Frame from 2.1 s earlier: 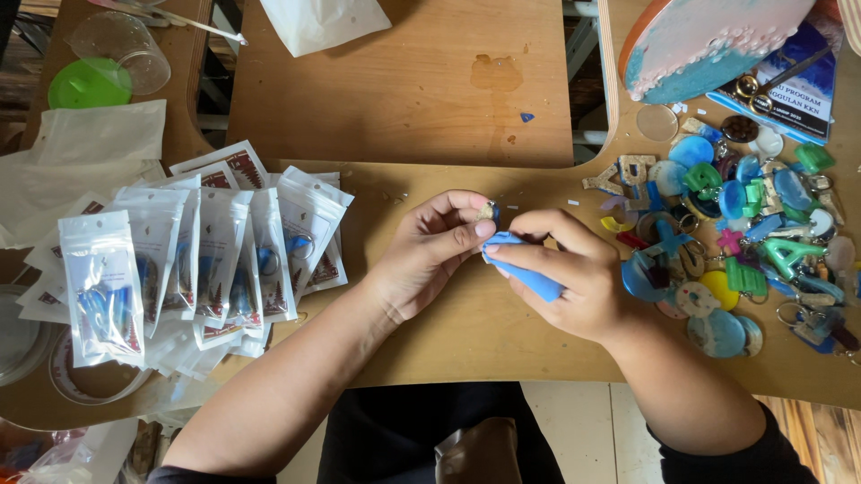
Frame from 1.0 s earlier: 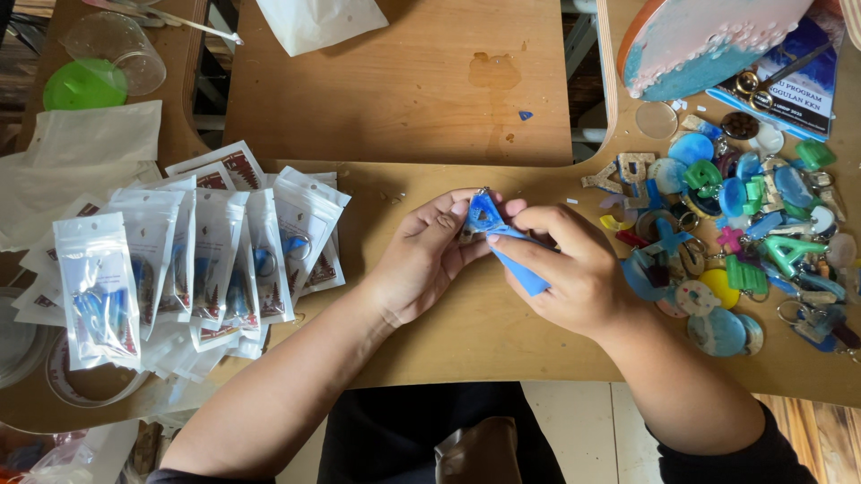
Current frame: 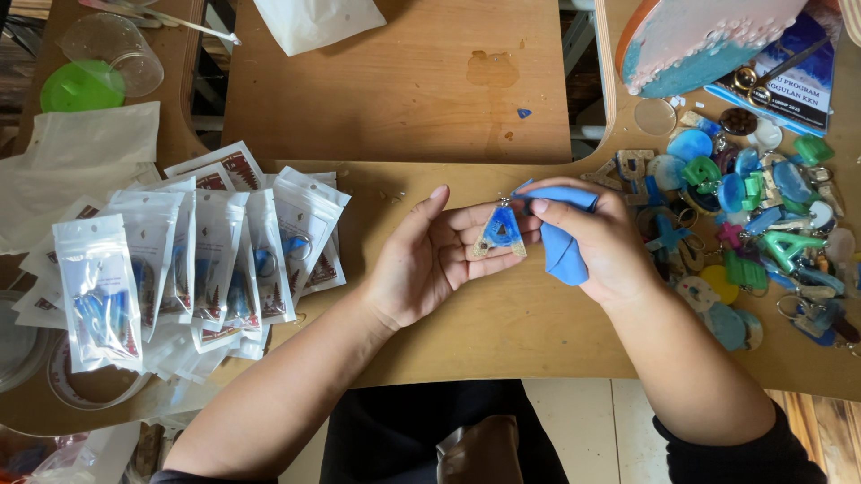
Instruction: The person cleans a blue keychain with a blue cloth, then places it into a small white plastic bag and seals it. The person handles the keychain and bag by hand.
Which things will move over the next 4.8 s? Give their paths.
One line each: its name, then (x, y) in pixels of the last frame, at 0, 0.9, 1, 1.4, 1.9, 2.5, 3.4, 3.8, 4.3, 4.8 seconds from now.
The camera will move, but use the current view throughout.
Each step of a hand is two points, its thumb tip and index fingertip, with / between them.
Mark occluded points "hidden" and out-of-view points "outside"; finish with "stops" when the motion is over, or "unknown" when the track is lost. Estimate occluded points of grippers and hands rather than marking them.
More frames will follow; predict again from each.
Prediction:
blue letter A keychain: (500, 230) (486, 224) (488, 230) (503, 228) (503, 228) (500, 222) (500, 226) (503, 224) (497, 244) (494, 249)
blue cloth: (562, 242) (533, 269) stops
left hand: (441, 191)/(519, 206) (447, 198)/(503, 196) (470, 222)/(509, 201) (493, 231)/(514, 209) (494, 232)/(501, 218) (488, 223)/(485, 213) (473, 203)/(481, 205) (489, 216)/(494, 214) (468, 204)/(471, 209) (21, 131)/(35, 100)
right hand: (533, 201)/(524, 186) (506, 242)/(504, 204) (532, 204)/(522, 176) (529, 209)/(499, 200) (530, 207)/(523, 186) (521, 213)/(519, 194) (515, 223)/(518, 199) (523, 218)/(519, 199) (501, 242)/(499, 212) (504, 246)/(493, 224)

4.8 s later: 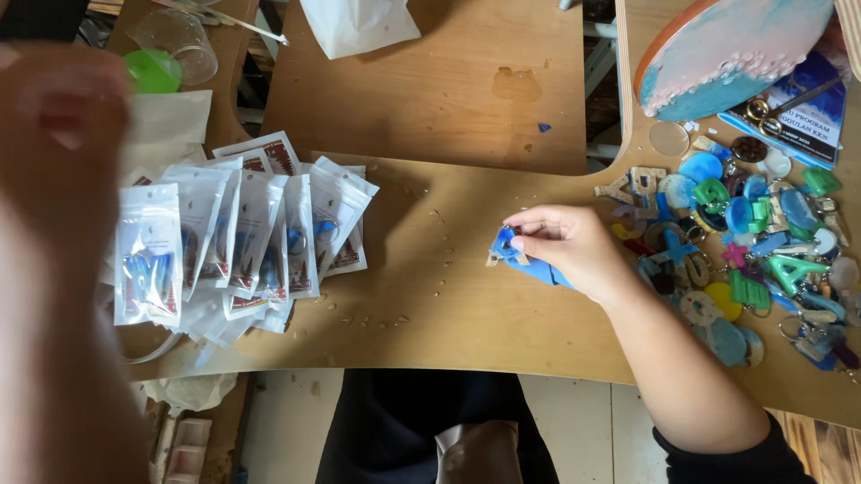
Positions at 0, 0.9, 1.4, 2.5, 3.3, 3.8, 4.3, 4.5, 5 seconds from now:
small white printed zip bag: hidden hidden (238, 161) (207, 77) (169, 39) (142, 54) (407, 240) (469, 242) (509, 141)
left hand: (109, 95)/(124, 70) (213, 133)/(211, 128) (241, 149)/(239, 143) (132, 63)/(124, 61) (67, 12)/(85, 17) (21, 35)/(43, 21) (333, 232)/(334, 200) (406, 234)/(409, 212) (459, 186)/(457, 179)

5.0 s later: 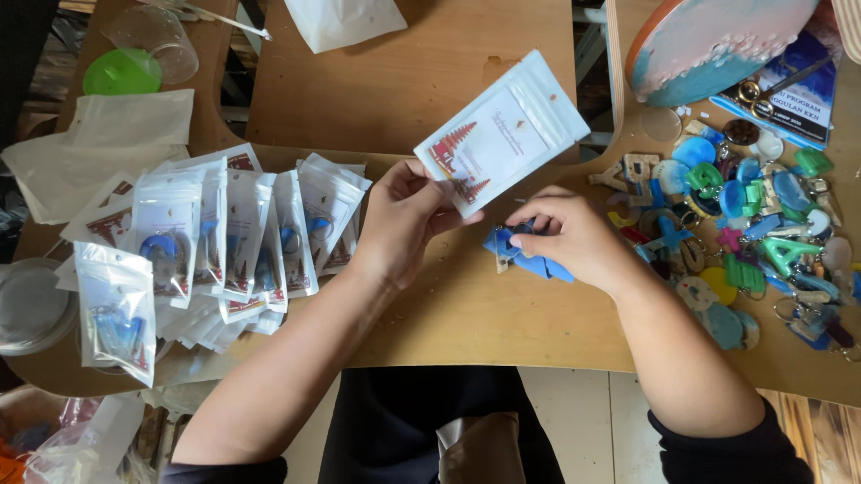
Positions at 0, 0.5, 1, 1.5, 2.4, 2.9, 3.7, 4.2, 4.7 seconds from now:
small white printed zip bag: (500, 134) (514, 162) (502, 203) (506, 203) (487, 225) (492, 221) (508, 208) (493, 216) (494, 229)
left hand: (451, 182)/(449, 175) (487, 220)/(480, 208) (468, 194)/(472, 190) (488, 207)/(487, 199) (447, 163)/(511, 176) (455, 164)/(513, 173) (477, 150)/(529, 162) (461, 151)/(523, 180) (466, 160)/(526, 189)
right hand: (518, 243)/(511, 224) (542, 183)/(536, 181) (529, 206)/(529, 211) (532, 200)/(529, 203) (516, 223)/(521, 227) (552, 172)/(553, 145) (522, 162)/(516, 129) (519, 167)/(517, 150) (518, 177)/(516, 175)

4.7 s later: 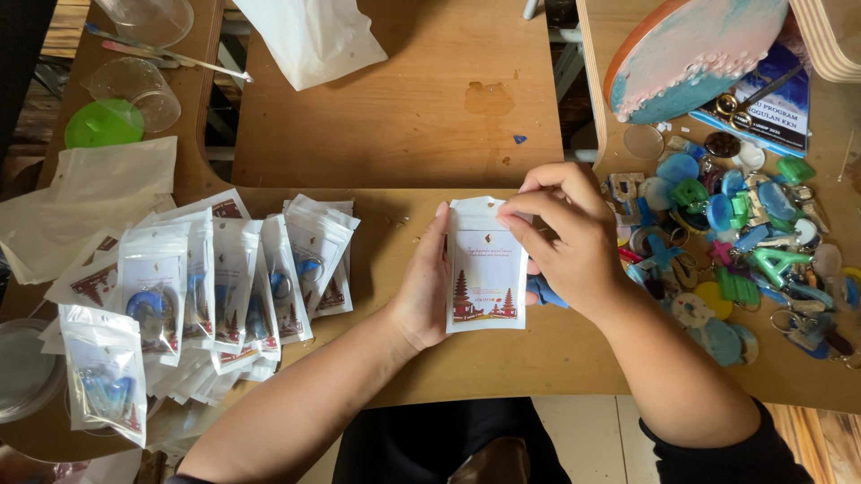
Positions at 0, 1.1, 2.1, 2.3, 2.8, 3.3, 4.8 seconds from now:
small white printed zip bag: (486, 265) (489, 269) (500, 273) (500, 276) (483, 252) (479, 247) (484, 253)
left hand: (454, 199)/(516, 221) (458, 198)/(520, 229) (472, 206)/(537, 240) (476, 209)/(540, 246) (435, 200)/(524, 224) (431, 198)/(516, 217) (437, 200)/(521, 224)
right hand: (507, 213)/(504, 211) (508, 216)/(510, 221) (516, 217)/(508, 230) (519, 218)/(511, 229) (534, 203)/(533, 192) (511, 270)/(520, 270) (536, 233)/(515, 206)

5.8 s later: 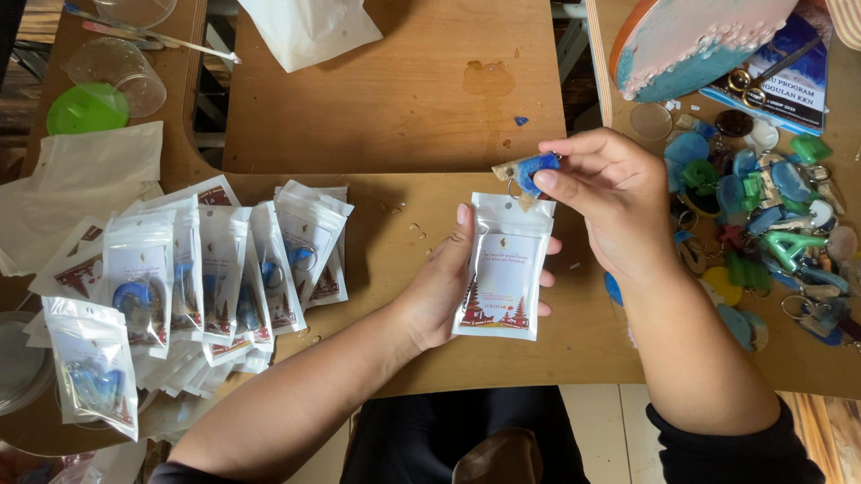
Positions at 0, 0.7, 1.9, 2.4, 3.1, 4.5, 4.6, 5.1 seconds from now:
blue letter A keychain: (526, 172) (527, 206) (521, 235) (521, 247) (512, 244) (512, 233) (513, 235) (512, 241)
small white printed zip bag: (504, 266) (504, 269) (504, 271) (506, 274) (505, 268) (504, 248) stops
left hand: (469, 196)/(548, 235) (472, 193)/(546, 237) (481, 198)/(548, 237) (482, 201)/(550, 243) (475, 199)/(547, 227) (496, 227)/(524, 233) stops
right hand: (539, 174)/(550, 144) (534, 198)/(539, 176) (528, 207)/(518, 215) (527, 218)/(520, 228) (524, 222)/(518, 211) (514, 231)/(513, 199) (514, 226)/(512, 197) (520, 220)/(517, 196)

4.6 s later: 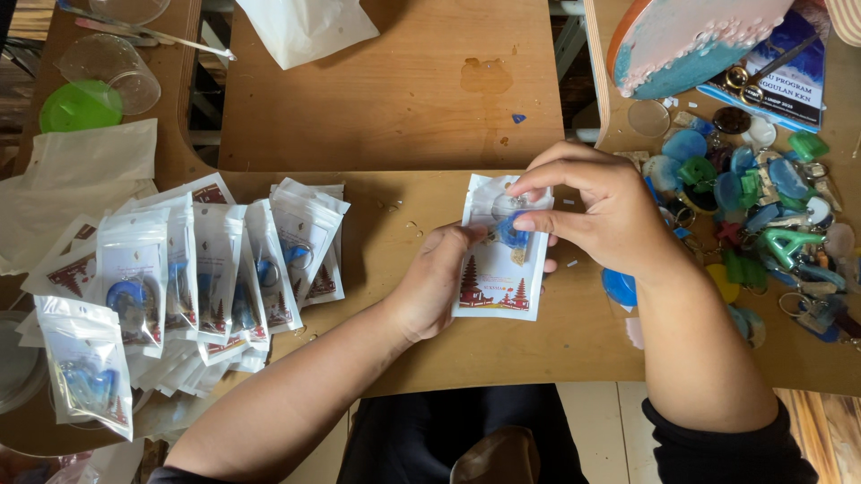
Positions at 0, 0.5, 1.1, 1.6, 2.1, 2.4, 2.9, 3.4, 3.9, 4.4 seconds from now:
blue letter A keychain: (511, 233) (511, 239) (511, 241) (512, 244) (513, 247) (511, 244) (512, 255) (507, 245) (508, 250) (509, 263)
left hand: (494, 226)/(521, 232) (496, 226)/(522, 233) (488, 250)/(513, 239) (493, 251)/(518, 239) (495, 251)/(517, 246) (488, 254)/(509, 248) (498, 264)/(548, 241) (487, 249)/(498, 243) (489, 253)/(516, 244) (482, 245)/(508, 240)
right hand: (512, 224)/(511, 194) (518, 218)/(515, 194) (520, 219)/(526, 178) (518, 212)/(518, 187) (518, 213)/(521, 188) (521, 210)/(519, 187) (528, 220)/(519, 197) (523, 216)/(516, 171) (517, 211)/(507, 179) (523, 221)/(507, 179)

